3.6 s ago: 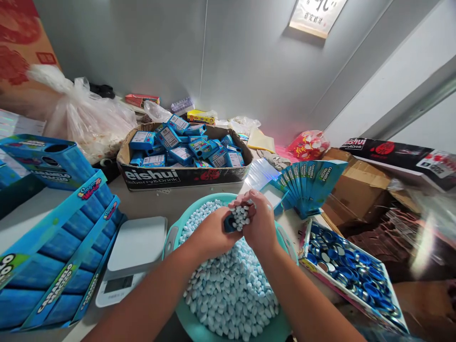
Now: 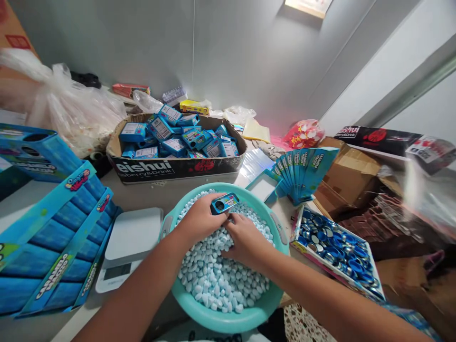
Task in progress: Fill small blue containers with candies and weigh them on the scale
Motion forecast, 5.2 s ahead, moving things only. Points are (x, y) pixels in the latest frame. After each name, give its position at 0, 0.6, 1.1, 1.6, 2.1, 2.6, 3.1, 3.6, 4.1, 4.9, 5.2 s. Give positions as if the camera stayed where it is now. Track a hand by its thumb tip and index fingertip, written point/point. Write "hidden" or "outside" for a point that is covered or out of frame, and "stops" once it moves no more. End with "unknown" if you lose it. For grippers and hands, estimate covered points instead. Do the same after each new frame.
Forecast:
left hand: (227, 211)/(229, 194) (226, 215)/(230, 197) (225, 219)/(232, 212) (228, 218)/(238, 207) (225, 217)/(236, 197) (227, 216)/(225, 196) (228, 216)/(232, 202) (227, 217)/(230, 201) (226, 216)/(229, 201) (225, 221)/(230, 207) (225, 221)/(230, 210)
right hand: (221, 253)/(218, 222) (230, 217)/(231, 215) (237, 177)/(236, 185) (240, 181)/(235, 189) (249, 173)/(229, 189) (238, 185)/(230, 183) (226, 204)/(221, 205) (246, 201)/(244, 209) (224, 259)/(226, 233) (242, 178)/(236, 186) (239, 180)/(235, 189)

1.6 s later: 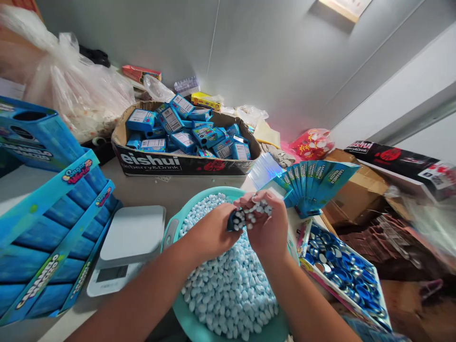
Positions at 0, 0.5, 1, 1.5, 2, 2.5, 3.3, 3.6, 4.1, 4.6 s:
left hand: (242, 230)/(254, 220) (238, 229)/(252, 208) (239, 227)/(238, 205) (240, 227)/(245, 212) (240, 228)/(244, 211) (238, 227)/(243, 210) (237, 233)/(244, 218) (238, 234)/(243, 222) stops
right hand: (263, 193)/(257, 202) (276, 186)/(251, 201) (262, 198)/(252, 194) (242, 215)/(234, 215) (264, 214)/(260, 222) (230, 273)/(233, 243) (266, 190)/(258, 198) (262, 191)/(256, 200) (265, 194)/(259, 205) (263, 201)/(259, 213)

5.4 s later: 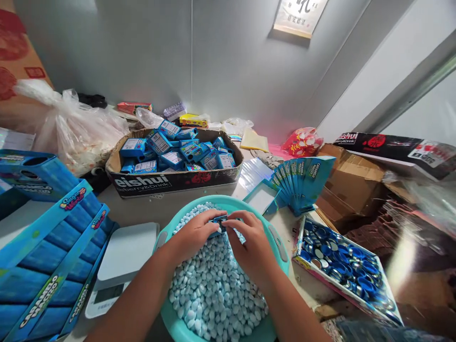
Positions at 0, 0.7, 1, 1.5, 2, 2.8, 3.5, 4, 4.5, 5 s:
small blue candy container: (219, 223) (215, 217) (176, 199) (125, 242) (127, 241) (127, 241) (127, 241) (139, 226) (212, 200) (137, 225)
left hand: (218, 225)/(229, 214) (227, 223)/(224, 203) (185, 203)/(173, 190) (129, 244)/(116, 255) (132, 324)/(142, 321) (140, 302)/(146, 301) (175, 264)/(168, 240) (133, 241)/(134, 217) (210, 213)/(232, 209) (150, 234)/(141, 220)
right hand: (228, 225)/(220, 225) (239, 227)/(228, 214) (233, 227)/(226, 224) (218, 265)/(209, 249) (217, 261)/(212, 255) (218, 262)/(212, 254) (218, 251)/(216, 249) (217, 244)/(214, 233) unknown

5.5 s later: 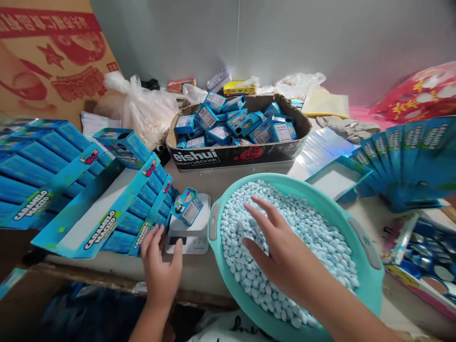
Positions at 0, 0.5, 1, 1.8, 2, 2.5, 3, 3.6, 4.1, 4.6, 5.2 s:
small blue candy container: (187, 207) (187, 207) (187, 207) (229, 188) (202, 197) (184, 208) stops
left hand: (180, 240)/(166, 226) (178, 274)/(174, 264) (186, 244)/(165, 234) (221, 202)/(241, 192) (197, 210)/(195, 195) (181, 245)/(168, 232) (188, 270)/(186, 274) (187, 272)/(187, 274) (187, 273)/(186, 273) (183, 272)/(184, 272) (185, 269)/(186, 263)
right hand: (247, 238)/(241, 209) (236, 260)/(226, 257) (238, 247)/(230, 246) (286, 199)/(266, 191) (281, 213)/(264, 192) (243, 243)/(236, 225) (242, 238)/(240, 245) (249, 237)/(244, 238) (239, 224)/(236, 232) (192, 213)/(187, 215) (284, 252)/(278, 244)

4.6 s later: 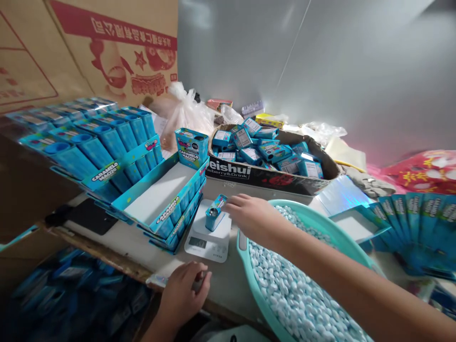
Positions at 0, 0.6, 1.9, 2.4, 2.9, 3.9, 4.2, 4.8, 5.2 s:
left hand: (205, 272)/(206, 272) (207, 269)/(210, 264) unknown
right hand: (234, 216)/(228, 217) (311, 279)/(302, 270) (318, 269)/(311, 277) (316, 273)/(310, 275) (315, 272)/(310, 273) (316, 278)/(311, 274) (315, 279)/(314, 272) (319, 281)/(319, 277) (318, 282)/(316, 277)

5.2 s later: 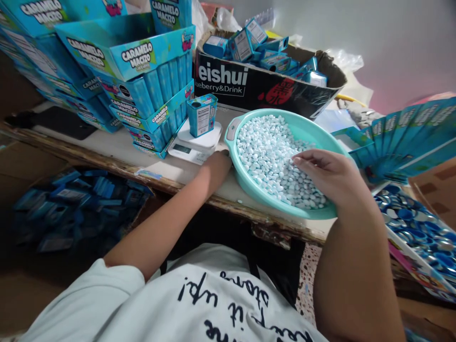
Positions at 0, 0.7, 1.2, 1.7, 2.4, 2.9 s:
left hand: (231, 163)/(233, 161) (232, 170)/(230, 168) (218, 170)/(219, 169) (276, 162)/(280, 144) unknown

